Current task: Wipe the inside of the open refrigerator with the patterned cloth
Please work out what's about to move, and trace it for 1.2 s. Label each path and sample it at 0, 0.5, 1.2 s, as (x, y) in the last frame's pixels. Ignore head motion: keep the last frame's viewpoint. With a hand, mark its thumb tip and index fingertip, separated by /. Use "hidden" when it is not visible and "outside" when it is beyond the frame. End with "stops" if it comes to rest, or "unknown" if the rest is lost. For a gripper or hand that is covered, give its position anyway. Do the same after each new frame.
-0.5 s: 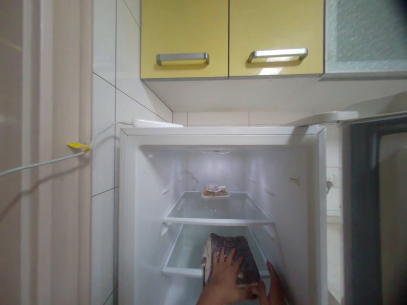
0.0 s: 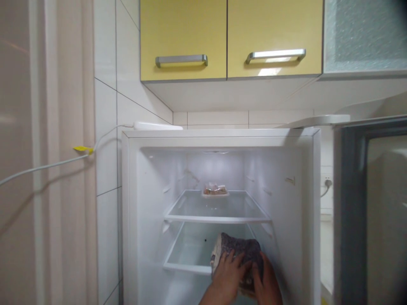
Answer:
patterned grey and beige cloth: (238, 262) (213, 273) (191, 244)
left hand: (244, 279)/(252, 263) (207, 281)/(221, 276) (193, 260)/(197, 257)
right hand: (254, 265)/(257, 252) (245, 277)/(247, 262) (247, 276)/(247, 261)

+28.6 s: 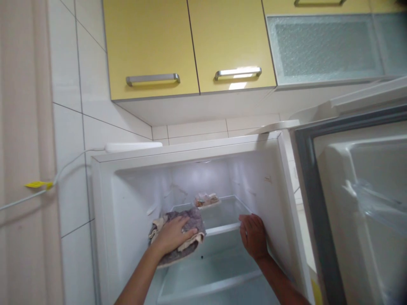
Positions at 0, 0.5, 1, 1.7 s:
patterned grey and beige cloth: (180, 235) (182, 223) (204, 228) (201, 228)
left hand: (195, 230)/(189, 219) (200, 217)/(199, 214) (225, 221)/(216, 214) (208, 247)/(211, 220)
right hand: (242, 224)/(238, 221) (243, 224)/(238, 219) (243, 224)/(238, 218) (249, 228)/(241, 219)

